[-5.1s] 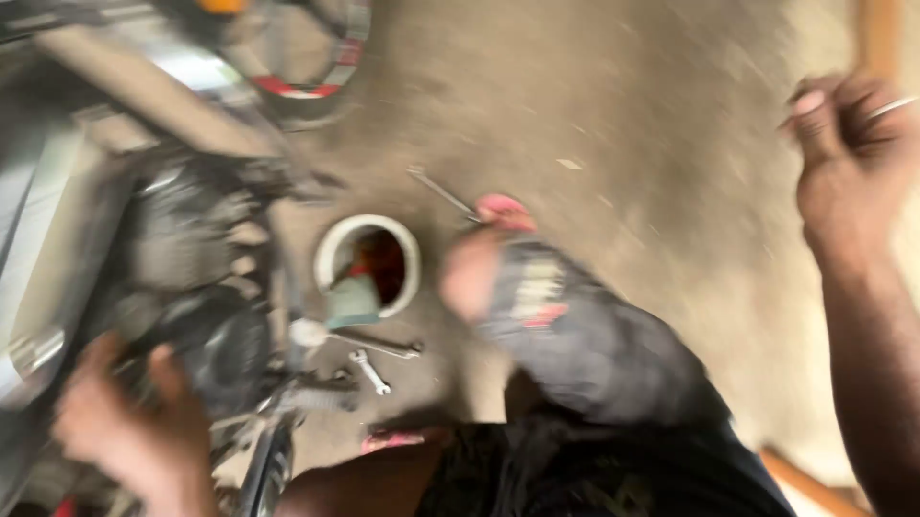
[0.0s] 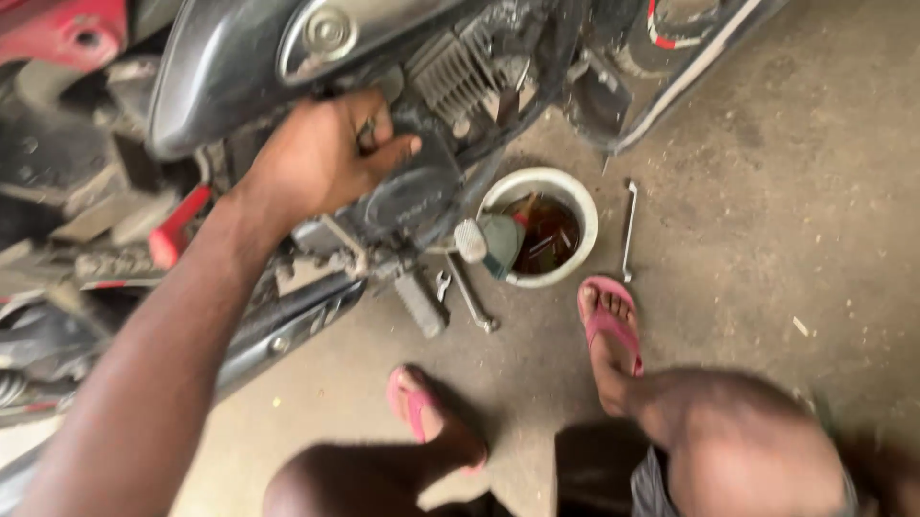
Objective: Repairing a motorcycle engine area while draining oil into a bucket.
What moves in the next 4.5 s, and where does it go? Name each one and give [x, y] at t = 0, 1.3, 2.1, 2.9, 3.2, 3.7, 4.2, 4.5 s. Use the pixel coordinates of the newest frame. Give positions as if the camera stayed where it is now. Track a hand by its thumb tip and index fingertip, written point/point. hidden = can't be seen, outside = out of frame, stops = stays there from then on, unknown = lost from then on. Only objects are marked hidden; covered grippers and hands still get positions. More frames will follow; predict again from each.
small silver open-end wrench: hidden [555, 203] [583, 152] [523, 174] [555, 166] [549, 163] [543, 159] [554, 169]
shiny metal socket: [367, 135] [371, 168] [369, 176] stops
left hand: [411, 153]/[375, 148] [416, 181]/[399, 182] [414, 186]/[397, 188] [406, 193]/[389, 193] [409, 193]/[393, 192] stops
right hand: [864, 400]/[846, 386] [560, 180]/[564, 181] [578, 132]/[576, 131] [522, 182]/[513, 186] [565, 170]/[554, 172] [562, 163]/[553, 158] [554, 164]/[546, 169] [558, 181]/[551, 182]

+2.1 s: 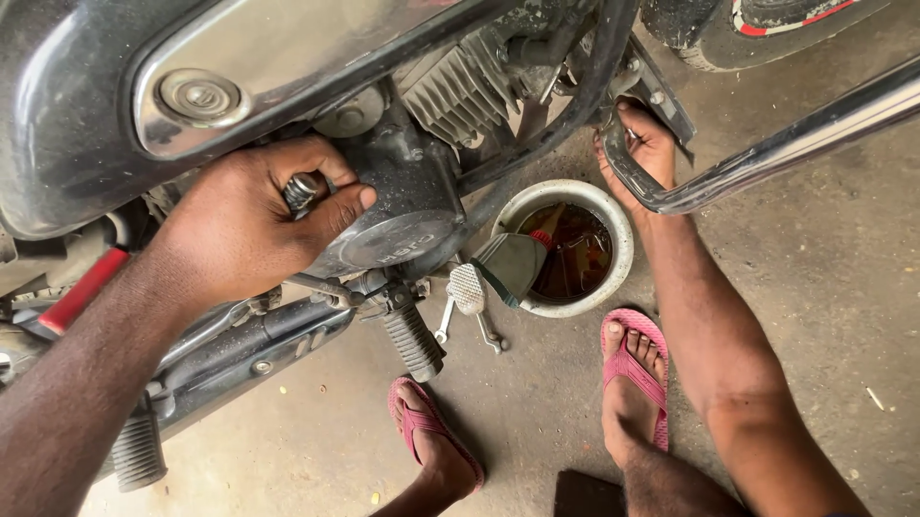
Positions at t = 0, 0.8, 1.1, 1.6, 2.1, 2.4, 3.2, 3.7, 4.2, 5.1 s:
small silver open-end wrench: [630, 135] [544, 163] [591, 151] [583, 146] [574, 142] [589, 154] [580, 152] [574, 150] [595, 140] [625, 125]
right hand: [626, 108]/[622, 106] [542, 173]/[530, 177] [603, 157]/[589, 157] [601, 146]/[589, 139] [588, 150]/[577, 155] [592, 170]/[583, 170] [601, 135]/[597, 135] [585, 157]/[577, 161] [602, 144]/[609, 152] [613, 109]/[626, 111]

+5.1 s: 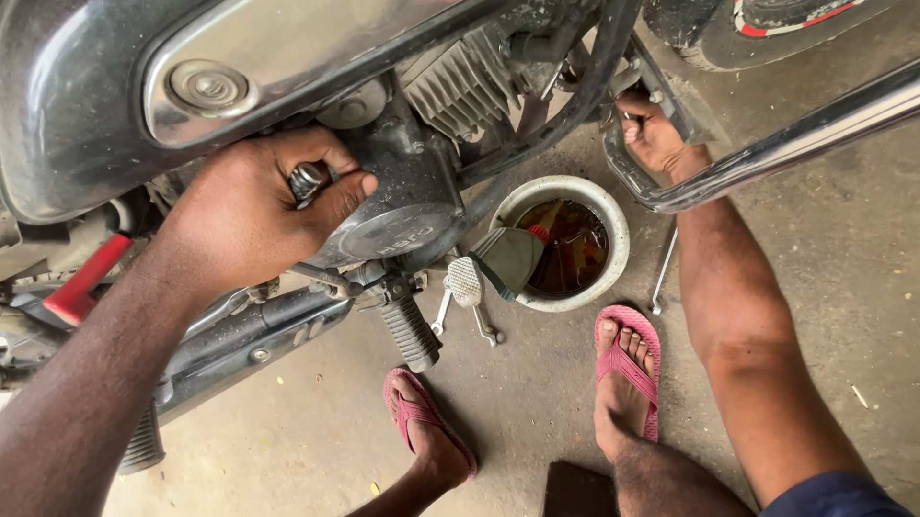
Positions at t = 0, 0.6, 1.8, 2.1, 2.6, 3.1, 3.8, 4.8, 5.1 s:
small silver open-end wrench: [630, 118] hidden hidden [571, 160] hidden hidden hidden [558, 167] hidden
right hand: [618, 101]/[631, 104] [623, 117]/[619, 134] [605, 149]/[593, 142] [573, 183]/[557, 185] [603, 144]/[600, 141] [553, 173]/[537, 178] [618, 145]/[613, 142] [566, 182]/[559, 183] [608, 144]/[605, 148]

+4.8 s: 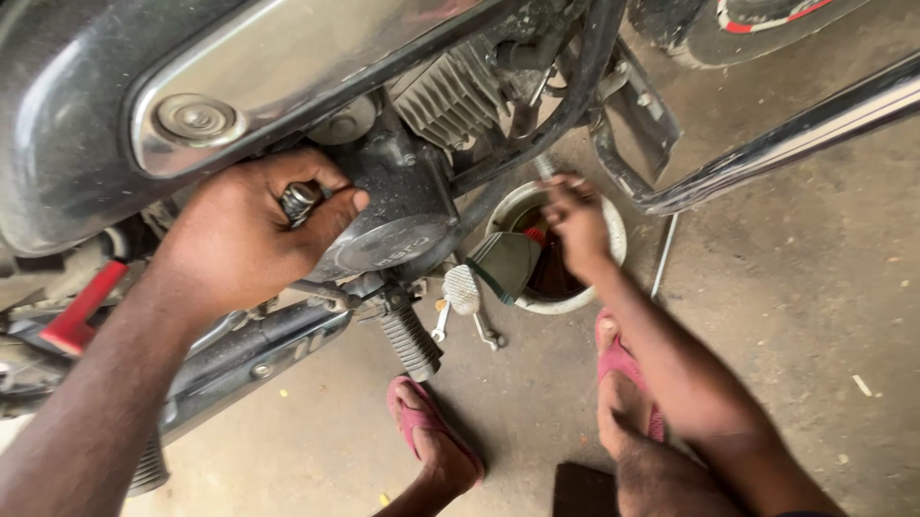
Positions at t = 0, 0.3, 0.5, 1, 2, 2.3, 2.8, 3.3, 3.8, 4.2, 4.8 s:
small silver open-end wrench: [546, 171] hidden hidden hidden hidden [553, 159] [556, 155] [558, 151] [564, 149] [570, 147] [578, 144]
right hand: [554, 185]/[548, 186] [594, 148]/[591, 151] [614, 118]/[609, 121] [539, 164]/[527, 171] [601, 141]/[595, 143] [555, 165]/[543, 167] [602, 144]/[594, 144] [549, 173]/[543, 163] [607, 146]/[596, 138] [601, 136]/[595, 131] [599, 152]/[585, 152]

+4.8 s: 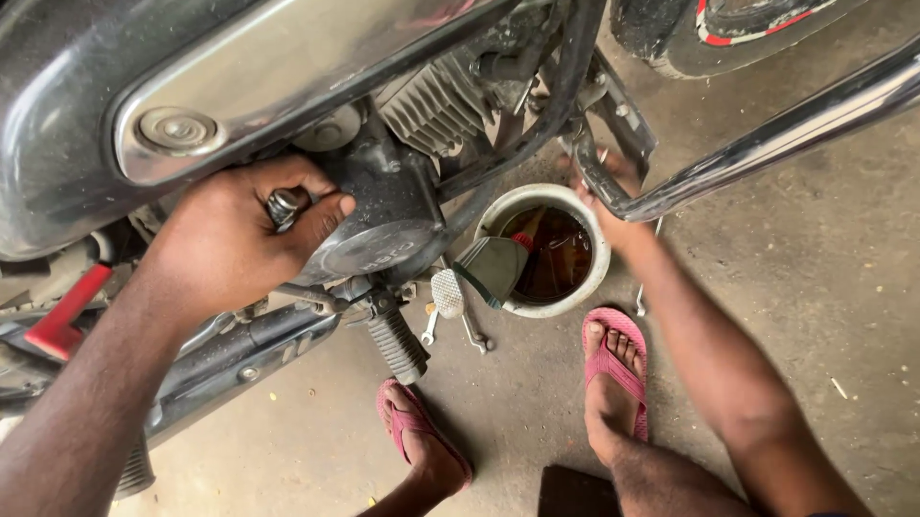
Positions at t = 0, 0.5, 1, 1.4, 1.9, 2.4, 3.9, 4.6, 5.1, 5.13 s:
small silver open-end wrench: [566, 148] [558, 142] [554, 148] [551, 153] hidden hidden [512, 202] [609, 144] [510, 206] [511, 205]
right hand: [587, 156]/[574, 156] [564, 154]/[563, 152] [585, 150]/[579, 145] [552, 187]/[542, 184] [590, 146]/[584, 145] [594, 128]/[594, 129] [540, 213]/[533, 200] [596, 132]/[591, 123] [535, 183]/[528, 185] [531, 185]/[523, 189]

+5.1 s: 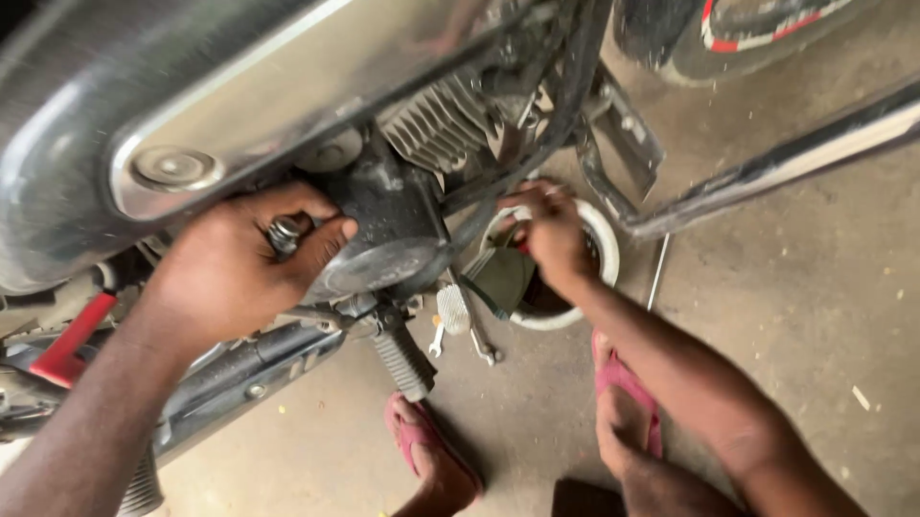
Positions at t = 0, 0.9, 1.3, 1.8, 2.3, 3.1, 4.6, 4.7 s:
small silver open-end wrench: [512, 213] hidden hidden hidden [545, 172] hidden hidden hidden
right hand: [532, 192]/[524, 197] [530, 196]/[521, 195] [598, 154]/[587, 151] [593, 134]/[592, 133] [557, 185]/[549, 189] [601, 137]/[589, 138] [590, 160]/[582, 158] [589, 152]/[588, 157]

